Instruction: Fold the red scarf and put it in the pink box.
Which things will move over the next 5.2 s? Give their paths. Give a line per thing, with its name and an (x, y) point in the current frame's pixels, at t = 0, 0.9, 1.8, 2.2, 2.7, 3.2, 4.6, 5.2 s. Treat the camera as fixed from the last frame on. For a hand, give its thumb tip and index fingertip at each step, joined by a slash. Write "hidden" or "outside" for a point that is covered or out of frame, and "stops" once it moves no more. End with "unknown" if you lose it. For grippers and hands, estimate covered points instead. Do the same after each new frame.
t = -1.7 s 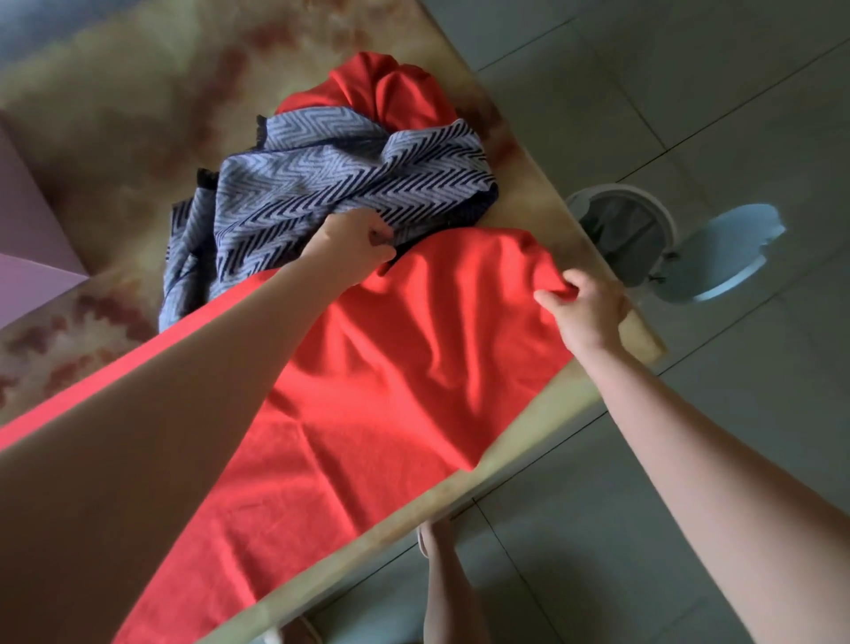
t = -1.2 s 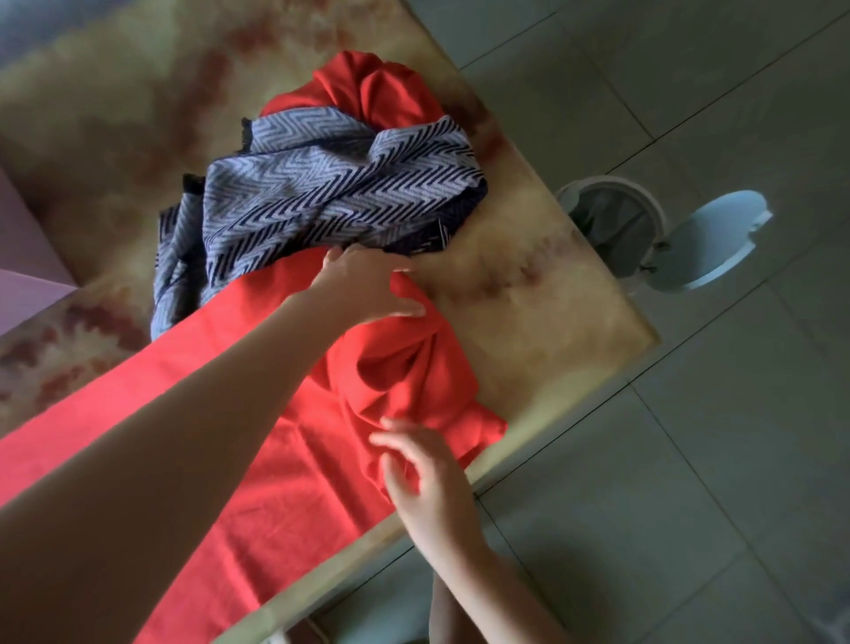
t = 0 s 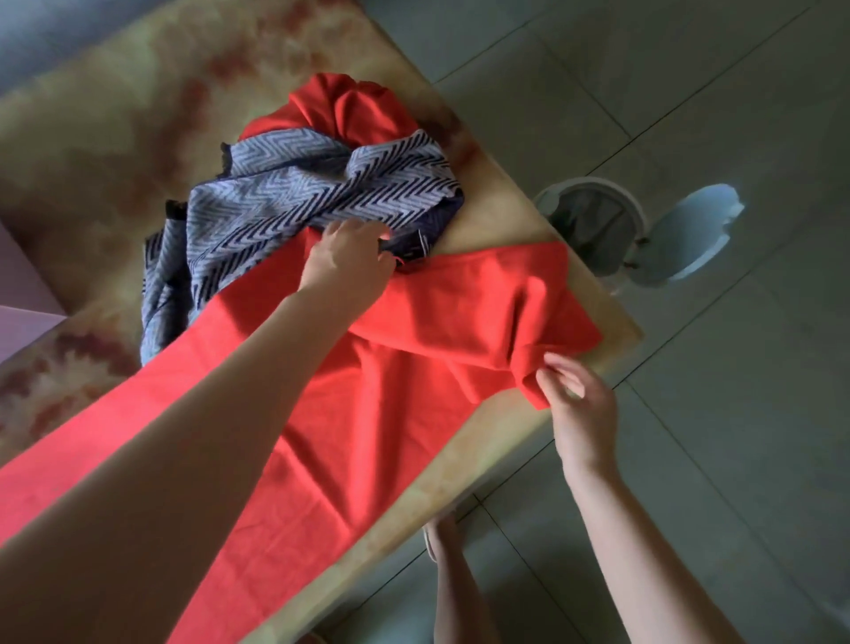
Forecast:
red fringed scarf: (339, 405) (388, 365) (408, 370) (368, 377) (372, 372) (421, 346) (242, 407) (227, 438)
left hand: (383, 251)/(384, 229) (450, 219)/(438, 185) (484, 180)/(465, 167) (384, 242)/(365, 227) (410, 209)/(388, 190) (497, 187)/(488, 153) (392, 283)/(397, 283) (430, 308)/(423, 295)
right hand: (537, 370)/(541, 354) (540, 299)/(586, 281) (548, 402)/(559, 404) (503, 396)/(528, 411) (531, 380)/(549, 390) (553, 278)/(568, 273) (489, 329)/(519, 322) (447, 408)/(451, 398)

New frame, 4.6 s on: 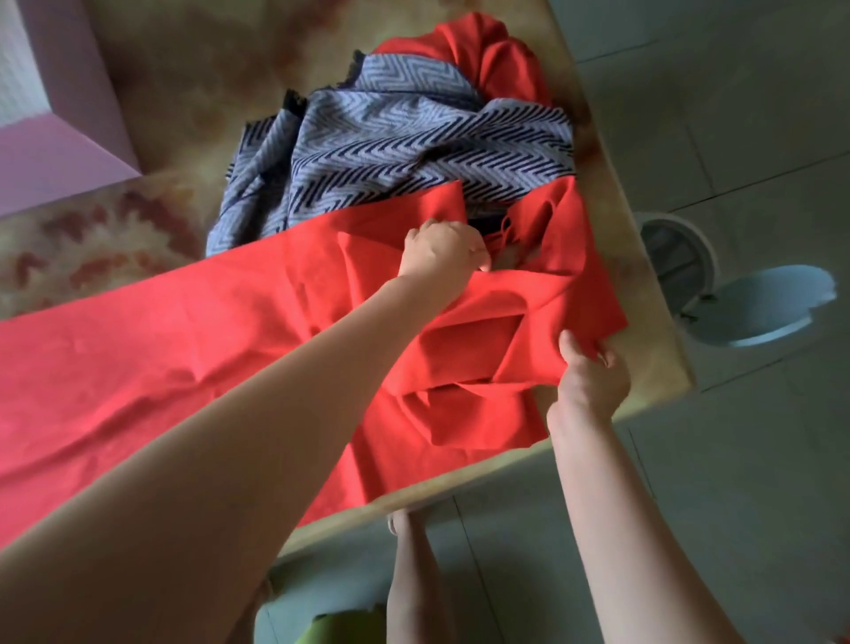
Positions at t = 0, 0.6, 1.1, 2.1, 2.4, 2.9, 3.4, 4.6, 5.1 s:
red fringed scarf: (292, 325) (273, 350) (254, 413) (51, 460) (36, 464) outside outside outside outside
left hand: (483, 252)/(484, 255) (512, 291)/(505, 275) (306, 242)/(312, 247) (249, 472)/(224, 431) (168, 455)/(178, 446) (25, 530)/(42, 512) (21, 539)/(1, 530) outside outside
right hand: (562, 330)/(589, 334) (508, 394)/(509, 385) (397, 435)/(397, 431) (302, 345)/(338, 330) (292, 332)/(328, 316) (13, 368)/(10, 371) (56, 443)/(69, 431) outside outside

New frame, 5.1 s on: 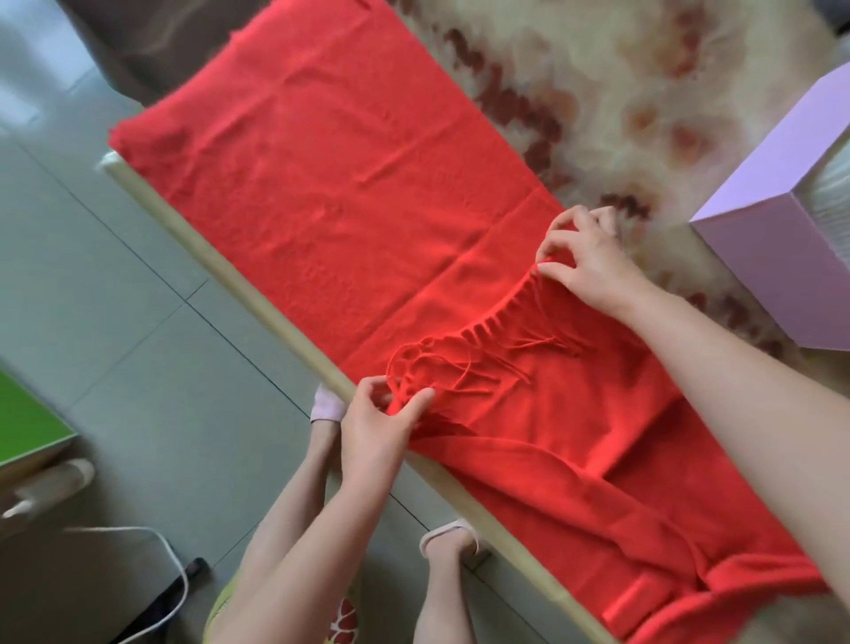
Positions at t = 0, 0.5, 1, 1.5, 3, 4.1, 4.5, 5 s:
red fringed scarf: (452, 319) (479, 303) (417, 262) (395, 235) (386, 224) (356, 189) (354, 200) (362, 206)
left hand: (430, 387)/(400, 381) (327, 323)/(325, 311) (166, 160)/(167, 168) (202, 195)/(191, 179) (221, 241)/(218, 216) (119, 117)/(115, 107) (122, 121)/(120, 113) (128, 135)/(121, 124)
right hand: (538, 269)/(538, 266) (490, 152)/(488, 150) (341, 33)/(357, 14) outside (398, 86)/(412, 92) outside outside outside

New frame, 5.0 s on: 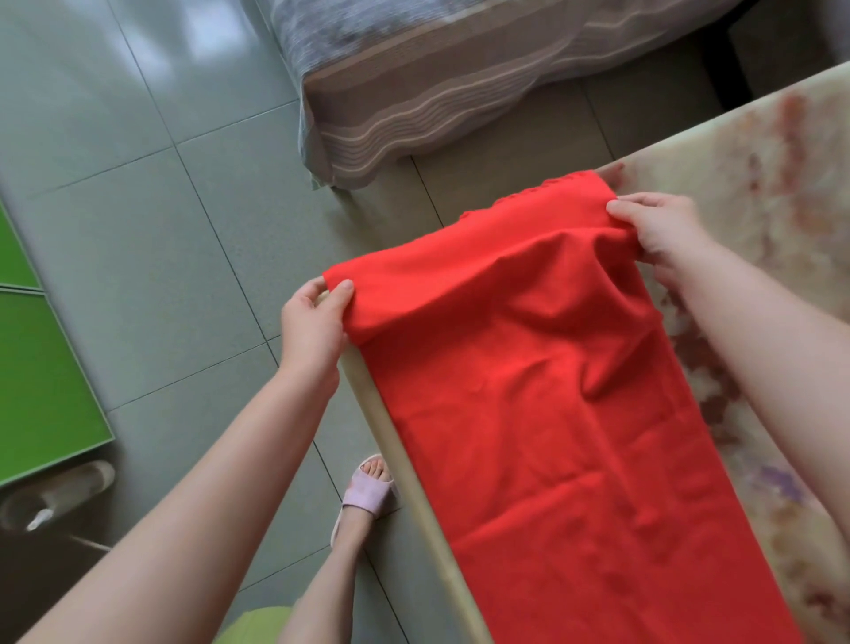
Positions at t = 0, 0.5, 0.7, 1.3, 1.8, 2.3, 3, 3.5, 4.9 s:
red fringed scarf: (551, 432) (551, 422) (554, 423) (566, 439) (585, 463) (588, 478) (609, 520) (622, 550) (649, 615)
left hand: (351, 282)/(352, 275) (353, 278)/(342, 263) (354, 276)/(339, 258) (385, 320)/(342, 317) (408, 368)/(407, 391) (460, 451)/(447, 458) (501, 531)/(469, 545) (531, 606)/(508, 633) outside
right hand: (604, 203)/(607, 205) (602, 188)/(606, 184) (598, 191)/(605, 196) (645, 271)/(639, 280) (655, 321)/(660, 334) (661, 393)/(665, 392) (720, 457)/(728, 466) (752, 518)/(758, 536) outside

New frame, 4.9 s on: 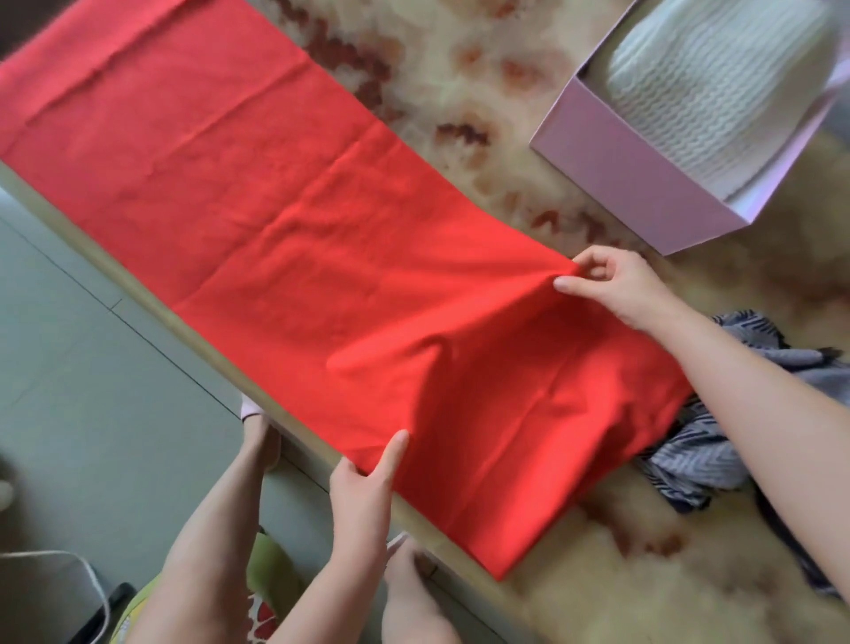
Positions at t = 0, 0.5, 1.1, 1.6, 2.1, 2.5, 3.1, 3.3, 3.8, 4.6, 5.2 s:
red fringed scarf: (339, 259) (349, 273) (375, 290) (387, 311) (392, 315) (395, 322) (398, 327) (402, 332) (409, 339) (338, 281) (228, 173)
left hand: (404, 431)/(392, 440) (420, 465)/(408, 462) (469, 513)/(465, 509) (521, 569)/(458, 537) (556, 591)/(545, 605) (563, 607)/(563, 623) (566, 624)/(551, 631) (572, 631)/outside (540, 617)/(507, 606) (413, 500)/(415, 492) (131, 253)/(150, 255)
right hand: (546, 289)/(562, 284) (580, 310)/(593, 308) (627, 333)/(632, 340) (691, 423)/(688, 389) (687, 405)/(694, 392) (688, 386)/(701, 388) (682, 394)/(700, 386) (682, 400)/(700, 389) (716, 393)/(741, 376) (618, 302)/(616, 293) (373, 86)/(370, 74)

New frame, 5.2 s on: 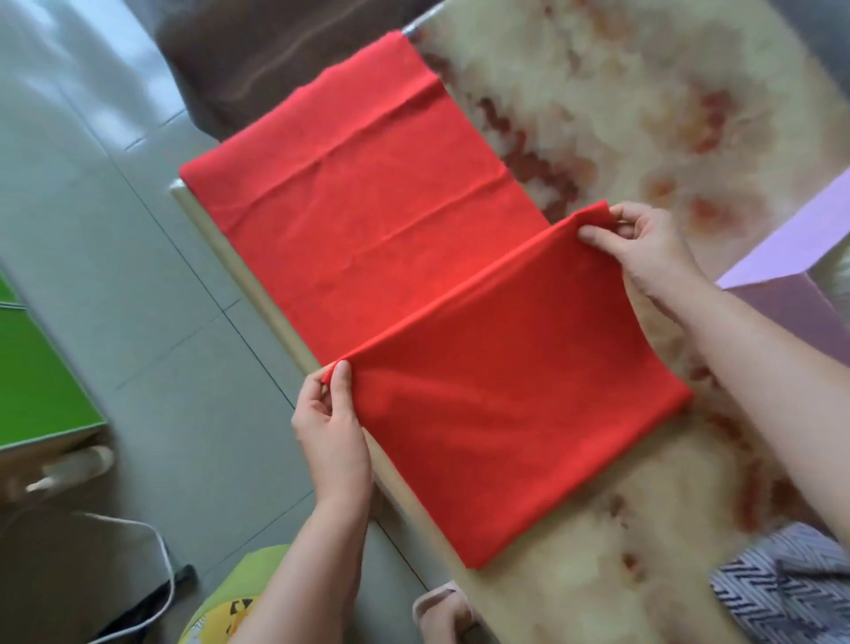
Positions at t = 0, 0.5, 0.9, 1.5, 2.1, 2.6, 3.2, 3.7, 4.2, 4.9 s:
red fringed scarf: (432, 299) (376, 237) (386, 224) (384, 227) (382, 234) (385, 238) (431, 279) (511, 387) (570, 467) (523, 394)
left hand: (338, 364)/(353, 368) (174, 193)/(191, 200) (170, 139)/(190, 154) (207, 134)/(180, 139) (302, 274)/(265, 279) (401, 426)/(368, 420) (449, 473)/(420, 466) (523, 602)/(520, 603) outside (441, 482)/(445, 475)
right hand: (579, 231)/(584, 224) (397, 49)/(407, 52) (385, 27)/(398, 34) (377, 22)/(410, 11) (523, 191)/(541, 176) (561, 292)/(578, 289) (633, 323)/(641, 314) (717, 448)/(728, 446) (802, 510)/(781, 492) (665, 322)/(670, 320)

